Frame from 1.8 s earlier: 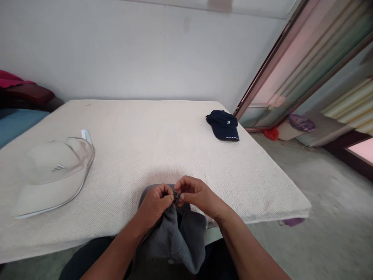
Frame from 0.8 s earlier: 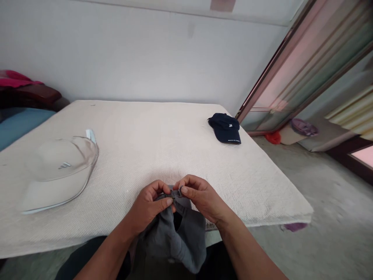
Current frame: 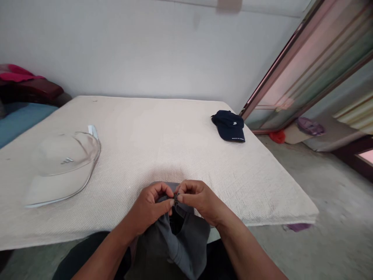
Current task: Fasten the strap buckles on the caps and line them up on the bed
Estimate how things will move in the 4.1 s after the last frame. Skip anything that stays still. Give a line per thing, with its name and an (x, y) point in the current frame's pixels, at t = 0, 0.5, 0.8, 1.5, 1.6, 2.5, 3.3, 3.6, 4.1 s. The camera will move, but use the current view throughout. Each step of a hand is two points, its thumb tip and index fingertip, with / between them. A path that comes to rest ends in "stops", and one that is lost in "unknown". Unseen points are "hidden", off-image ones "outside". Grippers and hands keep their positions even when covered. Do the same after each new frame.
left hand: (175, 199)/(171, 197) (177, 199)/(174, 199) (178, 199)/(174, 198) (175, 197)/(171, 195) (175, 196)/(171, 195) (169, 197)/(167, 200) (170, 194)/(169, 197) (168, 196)/(168, 198) (171, 199)/(168, 201)
right hand: (178, 198)/(181, 199) (176, 198)/(179, 200) (175, 197)/(178, 195) (173, 190)/(179, 195) (173, 190)/(178, 195) (171, 191)/(174, 194) (173, 191)/(174, 192) (174, 201)/(169, 191) (174, 202)/(172, 193)

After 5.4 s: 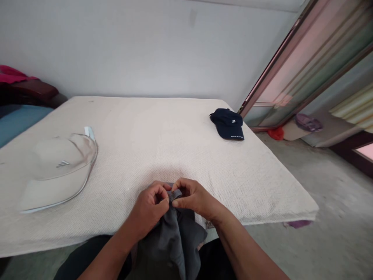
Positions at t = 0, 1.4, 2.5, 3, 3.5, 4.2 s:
gray baseball cap with lettering: (170, 237) (176, 230) (162, 173) (154, 172) (146, 172) (181, 155)
left hand: (168, 199)/(165, 203) (169, 197)/(168, 208) (142, 170)/(146, 158) unknown
right hand: (173, 203)/(174, 193) (183, 204)/(179, 193) (211, 162)/(201, 160) (175, 189)/(166, 174) (187, 170)/(181, 165) (214, 158)/(210, 156)

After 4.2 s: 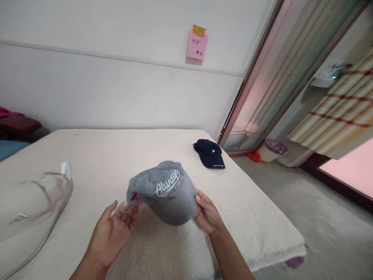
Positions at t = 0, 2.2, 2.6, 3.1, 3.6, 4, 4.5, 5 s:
gray baseball cap with lettering: (164, 192) (184, 154) stops
beige baseball cap: (26, 218) outside outside (120, 222) (141, 229) outside outside outside
left hand: (122, 204)/(129, 203) outside outside (97, 242)/(104, 226) (109, 273)/(122, 237) (104, 245)/(115, 239) (110, 258)/(122, 253) (117, 252)/(125, 249)
right hand: (195, 196)/(192, 192) (168, 204)/(169, 202) (167, 203)/(168, 201) (178, 191)/(167, 190) (197, 189)/(184, 187) (167, 213)/(162, 209) (150, 237)/(146, 232) (153, 218)/(152, 226)

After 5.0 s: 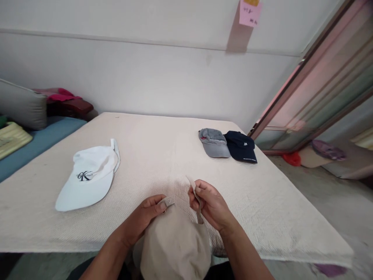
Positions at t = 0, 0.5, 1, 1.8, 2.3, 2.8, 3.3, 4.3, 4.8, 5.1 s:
beige baseball cap: (175, 246) (176, 247) (174, 248) (172, 249) (172, 250) (172, 252) (172, 254) (173, 256) (173, 252) (173, 251)
left hand: (169, 204)/(173, 205) (171, 208)/(176, 209) (171, 211)/(172, 212) (172, 210)/(172, 214) (173, 211)/(172, 215) (173, 214)/(171, 219) (173, 216)/(172, 221) (176, 217)/(178, 222) (171, 218)/(169, 215) (170, 210)/(169, 217)
right hand: (196, 187)/(195, 193) (193, 189)/(194, 193) (186, 193)/(189, 200) (179, 208)/(180, 212) (178, 211)/(181, 216) (177, 212)/(181, 219) (177, 215)/(181, 220) (175, 219)/(172, 210) (177, 209)/(174, 203) (176, 212)/(173, 206)

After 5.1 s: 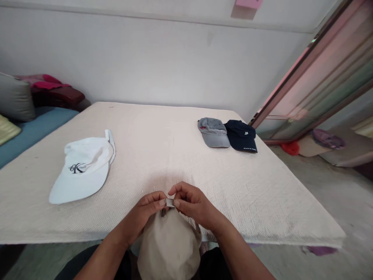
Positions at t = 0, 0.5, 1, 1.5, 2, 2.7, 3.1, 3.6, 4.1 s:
beige baseball cap: (170, 243) (169, 244) (170, 245) (171, 247) (172, 246) (161, 234) (183, 222) (153, 209) (158, 172)
left hand: (167, 201)/(165, 209) (159, 204)/(158, 208) (164, 200)/(159, 208) (171, 204)/(167, 206) (171, 203)/(170, 212) (150, 184)/(158, 193) (163, 191)/(176, 195) (122, 164)/(128, 159) (115, 163)/(125, 157)
right hand: (173, 203)/(170, 197) (178, 211)/(175, 205) (179, 212)/(174, 206) (178, 212)/(173, 207) (177, 213)/(171, 207) (188, 227)/(178, 221) (202, 174)/(200, 174) (193, 200)/(178, 194) (186, 183)/(179, 177)

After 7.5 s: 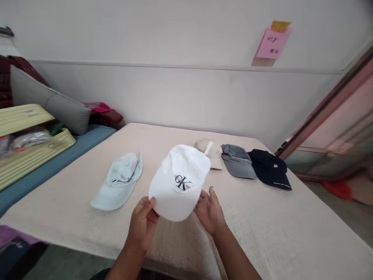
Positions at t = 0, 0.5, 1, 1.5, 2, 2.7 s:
white CK baseball cap: (179, 181) (198, 236) (204, 252) (218, 265) (220, 279) outside
left hand: (155, 197)/(153, 201) (171, 198)/(182, 202) (182, 210)/(188, 216) (192, 213)/(196, 219) (212, 235)/(218, 241) (211, 238)/(212, 249)
right hand: (209, 186)/(195, 187) (219, 214)/(210, 202) (236, 233)/(225, 223) (244, 226)/(242, 218) (214, 225)/(216, 230) (228, 226)/(230, 234)

